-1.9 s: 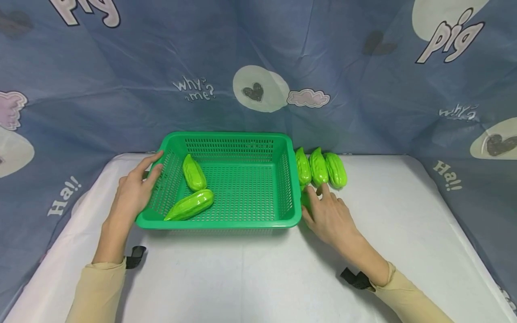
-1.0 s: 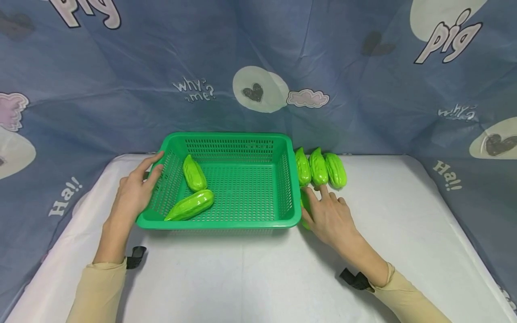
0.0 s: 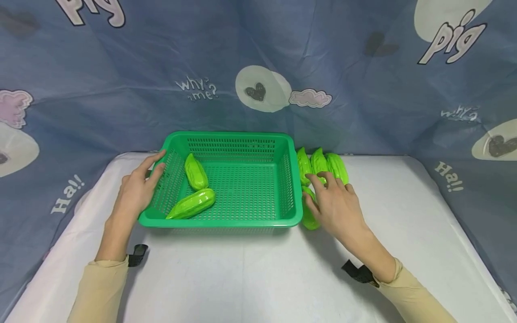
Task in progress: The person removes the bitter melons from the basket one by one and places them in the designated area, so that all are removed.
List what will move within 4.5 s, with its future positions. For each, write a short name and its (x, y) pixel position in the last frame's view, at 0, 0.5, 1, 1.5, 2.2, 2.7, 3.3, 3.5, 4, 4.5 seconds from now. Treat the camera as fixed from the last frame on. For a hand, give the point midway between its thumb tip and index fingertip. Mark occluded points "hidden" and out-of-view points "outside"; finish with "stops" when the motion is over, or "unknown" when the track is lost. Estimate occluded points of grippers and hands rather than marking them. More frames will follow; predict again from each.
right hand: (300, 184) (271, 184) (239, 181) (215, 172) (189, 176) (185, 201) (189, 210) (192, 209) stops

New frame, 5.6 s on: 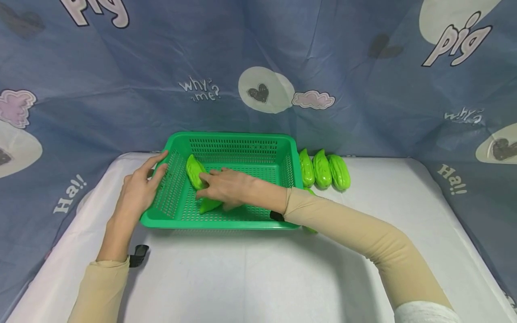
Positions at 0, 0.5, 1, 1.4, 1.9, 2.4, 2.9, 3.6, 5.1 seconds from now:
green bitter melon: (215, 201) (217, 196) (227, 179) (248, 169) (278, 162) (310, 166) (325, 182) (333, 211) (332, 218)
right hand: (206, 205) (210, 198) (220, 179) (237, 175) (269, 162) (300, 165) (314, 183) (314, 202) (301, 184)

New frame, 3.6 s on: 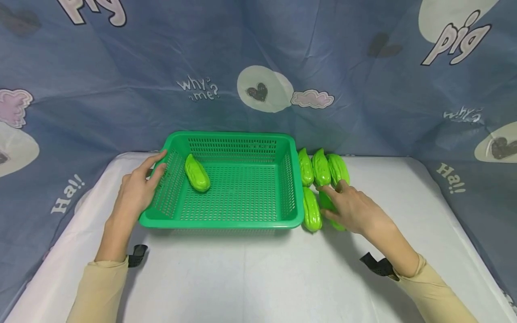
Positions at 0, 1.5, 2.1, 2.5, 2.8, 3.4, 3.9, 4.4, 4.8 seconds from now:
green bitter melon: (333, 210) (330, 195) stops
right hand: (314, 201) (300, 183) (267, 174) (253, 163) (241, 154) (213, 164) (197, 171) (193, 181) (196, 186)

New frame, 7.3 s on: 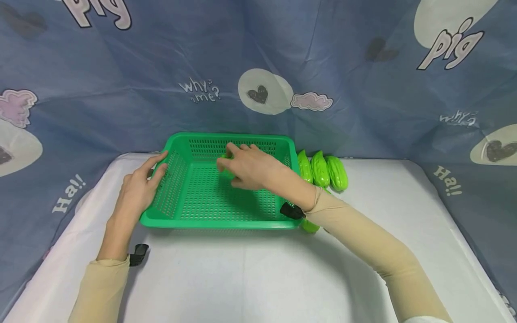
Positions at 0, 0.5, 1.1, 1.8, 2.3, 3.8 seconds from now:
green bitter melon: (230, 166) (251, 167) (271, 171) (304, 174) (336, 182) (348, 215)
right hand: (221, 177) (241, 174) (261, 178) (289, 181) (321, 184) (334, 200)

